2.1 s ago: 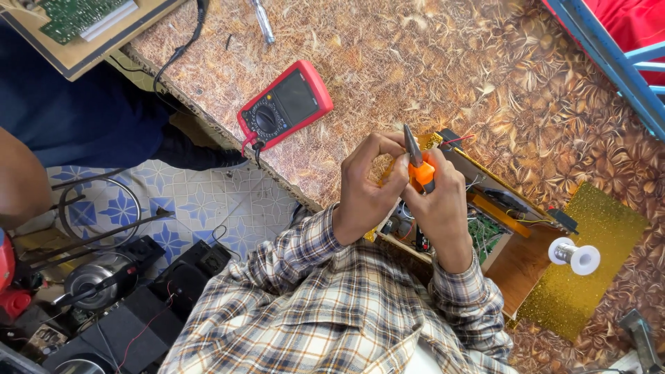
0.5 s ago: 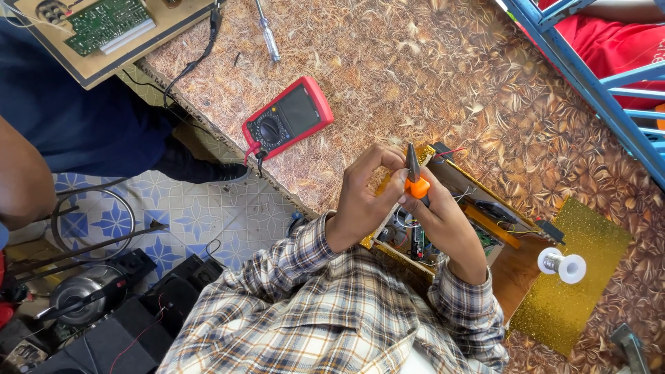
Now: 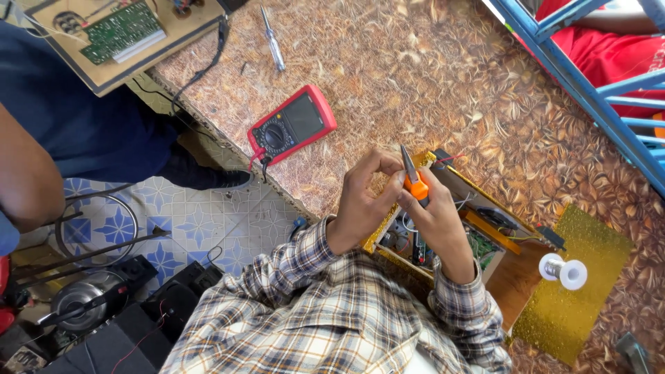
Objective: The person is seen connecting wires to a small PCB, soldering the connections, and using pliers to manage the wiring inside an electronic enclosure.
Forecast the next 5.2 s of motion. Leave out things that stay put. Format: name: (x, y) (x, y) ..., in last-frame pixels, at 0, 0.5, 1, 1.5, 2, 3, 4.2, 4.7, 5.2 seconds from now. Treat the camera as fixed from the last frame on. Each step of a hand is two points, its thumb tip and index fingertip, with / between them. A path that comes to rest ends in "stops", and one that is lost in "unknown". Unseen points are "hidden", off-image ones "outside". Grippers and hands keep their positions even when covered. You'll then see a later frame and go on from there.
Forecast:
orange-handled needle-nose pliers: (416, 185) (407, 179) (402, 174) (405, 173) (410, 173) (443, 184) (436, 186) (440, 183) (420, 203)
thin white wire: (406, 222) (399, 227) (398, 224) (397, 223) (394, 205) (392, 204) (396, 209) (396, 208) (391, 206)
left hand: (399, 175)/(402, 174) (389, 171)/(389, 174) (380, 171)/(383, 171) (384, 164)/(387, 166) (394, 163)/(396, 159) (395, 172)/(398, 172) (402, 181)/(403, 178) (397, 178)/(400, 178) (398, 183)/(398, 185)
right hand: (392, 187)/(398, 182) (386, 181)/(399, 188) (378, 184)/(397, 181) (371, 184)/(397, 179) (383, 180)/(397, 179) (411, 177)/(414, 168) (406, 182)/(406, 182) (415, 175)/(413, 173) (409, 177)/(405, 174)

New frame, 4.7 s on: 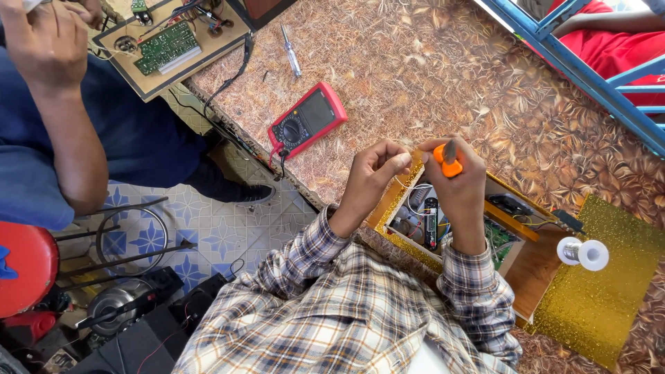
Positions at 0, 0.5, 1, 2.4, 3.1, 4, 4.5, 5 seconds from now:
orange-handled needle-nose pliers: (448, 160) (430, 182) (432, 184) (453, 154) (450, 160) (440, 161) (509, 178) (544, 251)
thin white wire: (407, 186) (403, 185) (403, 185) (408, 187) (395, 182) (392, 181) (400, 191) (387, 189)
left hand: (407, 157)/(410, 158) (408, 162)/(409, 165) (410, 164)/(414, 167) (408, 157)/(414, 163) (397, 154)/(404, 162) (395, 159)/(402, 164) (396, 159)/(404, 169) (383, 160)/(392, 163)
right hand: (424, 154)/(422, 153) (419, 159)/(415, 155) (423, 161)/(418, 156) (429, 145)/(428, 138) (440, 157)/(445, 144) (441, 156)/(437, 147) (511, 167)/(505, 156) (554, 163)/(576, 155)

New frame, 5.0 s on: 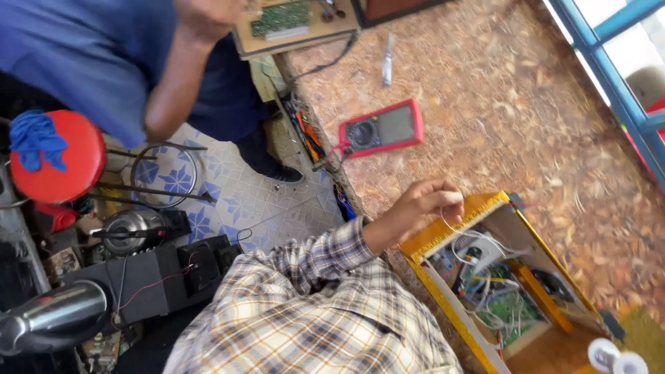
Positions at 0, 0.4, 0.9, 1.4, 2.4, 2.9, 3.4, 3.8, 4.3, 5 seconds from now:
orange-handled needle-nose pliers: (573, 344) outside outside stops
thin white wire: (451, 225) (510, 240) (526, 242) (511, 239) (522, 244) (525, 240) (503, 267) (503, 280) (499, 278) (498, 278)
small green circuit board with black faceplate: (465, 270) (465, 270) (465, 270) (467, 265) (514, 292) (520, 279) (522, 283) (532, 283) (527, 280) (526, 280)
left hand: (458, 196)/(464, 202) (500, 227)/(495, 230) (510, 234)/(501, 239) (492, 228)/(491, 230) (505, 251)/(510, 255) (515, 271)/(525, 270) (516, 277)/(517, 273) stops
right hand: (604, 260)/(632, 261) outside outside/(588, 373) (464, 284)/(477, 275) (536, 314)/(520, 286) (534, 305)/(531, 285) (540, 309)/(538, 287) (541, 314)/(544, 294) (535, 311)/(540, 293) (534, 311)/(538, 292)

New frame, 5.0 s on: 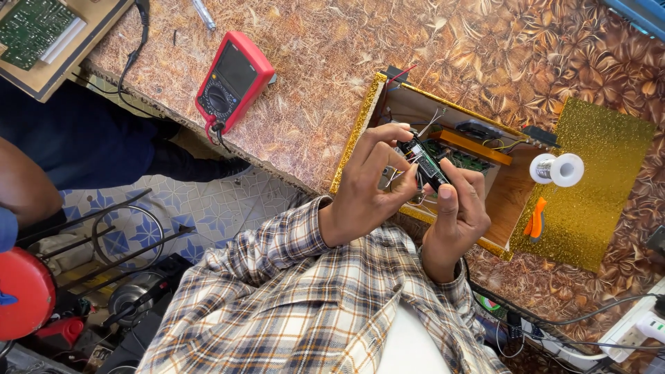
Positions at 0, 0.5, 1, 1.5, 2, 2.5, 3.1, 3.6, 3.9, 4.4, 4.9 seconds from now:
thin white wire: (393, 180) (396, 177) (397, 174) (395, 175) (386, 177) (380, 168) (407, 183) (431, 197) (432, 191) (420, 204) (427, 212)
small green circuit board with black faceplate: (424, 162) (428, 163) (429, 161) (430, 160) (425, 161) (415, 163) (415, 176) (449, 184) (446, 181) (442, 172) (447, 158)
left hand: (412, 167)/(405, 170) (414, 166)/(407, 169) (417, 163)/(407, 166) (416, 162)/(408, 163) (411, 168)/(405, 164) (404, 166)/(396, 166) (412, 181)/(407, 180) (426, 197)/(418, 191) (425, 192)/(418, 189) (424, 181)/(415, 180) (431, 189)/(428, 178)
right hand: (446, 187)/(448, 163) (447, 186)/(448, 161) (451, 181)/(445, 156) (450, 183)/(450, 158) (443, 169)/(443, 151) (430, 165)/(427, 154) (427, 172)/(422, 164) (437, 187)/(439, 184) (441, 183)/(443, 182) (456, 174)/(457, 170) (445, 173)/(443, 173)

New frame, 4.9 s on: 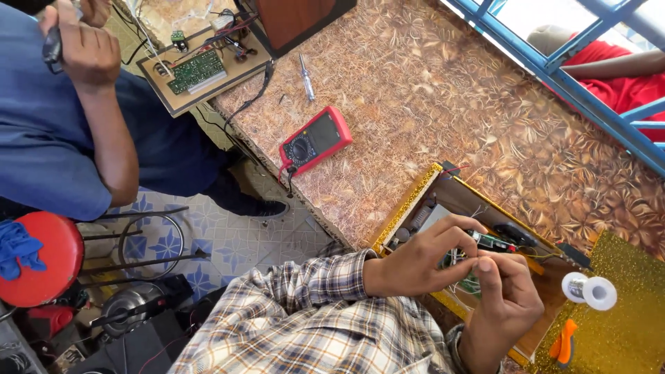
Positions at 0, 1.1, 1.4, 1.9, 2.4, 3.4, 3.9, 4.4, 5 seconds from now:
thin white wire: (464, 286) (472, 246) (477, 251) (473, 250) stops
left hand: (474, 264)/(472, 255) (466, 233)/(473, 220) (471, 240)/(477, 226) (468, 240)/(475, 227) (466, 242)/(473, 229) (468, 248)/(478, 239) stops
right hand: (486, 256)/(483, 257) (484, 244)/(489, 243) (488, 248)/(492, 246) (486, 248)/(489, 246) (488, 246)/(489, 244) (486, 243)/(484, 244) stops

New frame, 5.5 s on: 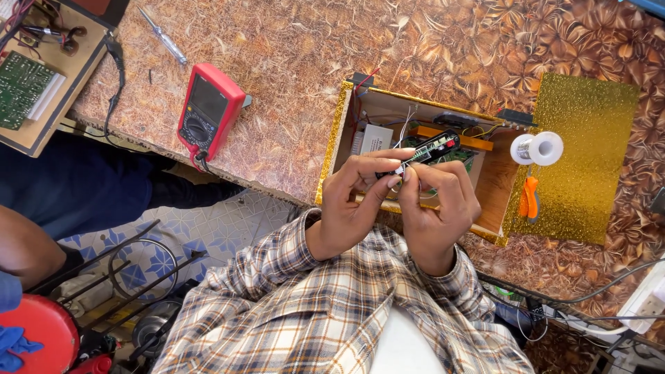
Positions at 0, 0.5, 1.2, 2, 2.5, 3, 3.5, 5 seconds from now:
thin white wire: (402, 178) (406, 175) (426, 224) (435, 211) (431, 193) (491, 192) (443, 121) (456, 65)
small green circuit board with black faceplate: (427, 152) (395, 155) (420, 205) (395, 168) (371, 130) (371, 130) (371, 130) hidden
soldering iron: hidden hidden hidden hidden hidden outside outside (531, 121)
left hand: (394, 177)/(397, 165) (396, 176)/(383, 157) (419, 190)/(425, 161) (402, 166)/(409, 148) (363, 136)/(372, 118) (490, 194)/(490, 189) (495, 59)/(484, 70) (453, 68)/(449, 70)
right hand: (411, 166)/(410, 165) (408, 180)/(409, 179) (420, 260)/(412, 252) (446, 244)/(438, 238) (443, 223)/(439, 218) (585, 225)/(558, 223) outside (531, 179)/(534, 169)

